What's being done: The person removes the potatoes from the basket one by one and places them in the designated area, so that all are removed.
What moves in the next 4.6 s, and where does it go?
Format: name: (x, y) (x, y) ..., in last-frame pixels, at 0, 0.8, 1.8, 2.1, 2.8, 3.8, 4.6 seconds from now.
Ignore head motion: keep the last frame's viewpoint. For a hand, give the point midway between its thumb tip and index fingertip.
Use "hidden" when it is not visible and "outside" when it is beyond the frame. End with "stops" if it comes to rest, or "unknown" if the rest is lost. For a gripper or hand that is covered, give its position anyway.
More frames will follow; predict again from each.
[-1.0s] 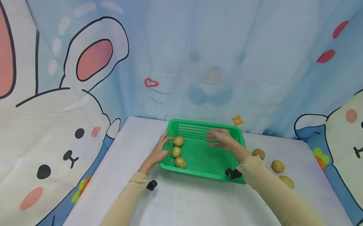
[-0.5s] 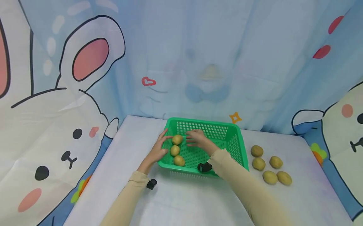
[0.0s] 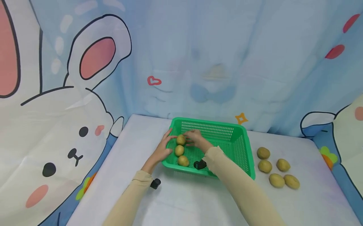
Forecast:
yellow potato: (181, 139) (182, 140) (210, 131) (223, 132) (263, 153) (295, 184) (299, 195)
right hand: (195, 133) (192, 134) (220, 126) (233, 127) (271, 145) (305, 176) (308, 187)

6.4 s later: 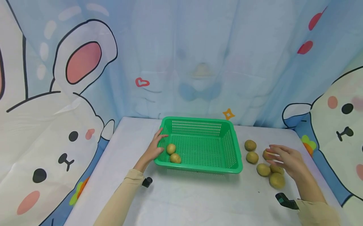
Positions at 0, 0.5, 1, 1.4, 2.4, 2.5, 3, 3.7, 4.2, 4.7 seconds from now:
right hand: (276, 145) (256, 137) (240, 135) (217, 136) (188, 149) (187, 149) (186, 154) (186, 156) (182, 157) (181, 156)

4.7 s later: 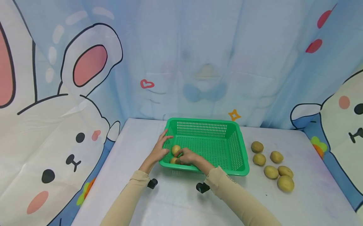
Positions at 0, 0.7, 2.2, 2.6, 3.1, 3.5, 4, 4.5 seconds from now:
yellow potato: (175, 161) (178, 156) (218, 148) (245, 154) (270, 175) (279, 194) (280, 196) (283, 195)
right hand: (186, 158) (188, 152) (229, 143) (255, 149) (280, 170) (288, 188) (288, 190) (293, 188)

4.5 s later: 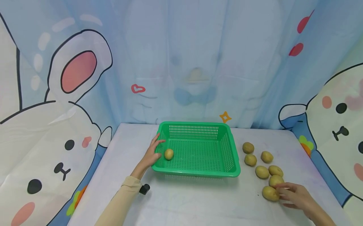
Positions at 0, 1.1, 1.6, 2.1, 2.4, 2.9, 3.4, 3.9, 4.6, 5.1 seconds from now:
yellow potato: (169, 154) (169, 154) (169, 154) (169, 154) (169, 154) (169, 154) (169, 154) (169, 155) (184, 151) (198, 151)
right hand: (283, 186) (251, 150) (235, 143) (209, 137) (195, 135) (183, 137) (179, 146) (180, 148) (193, 146) (208, 145)

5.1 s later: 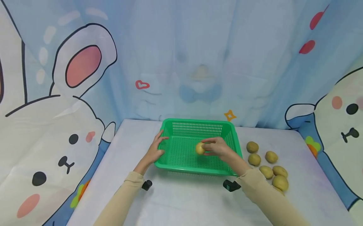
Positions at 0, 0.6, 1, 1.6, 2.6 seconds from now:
yellow potato: (201, 149) (233, 156) (256, 169) (278, 183) (292, 196)
right hand: (211, 143) (242, 151) (265, 163) (286, 177) (304, 192)

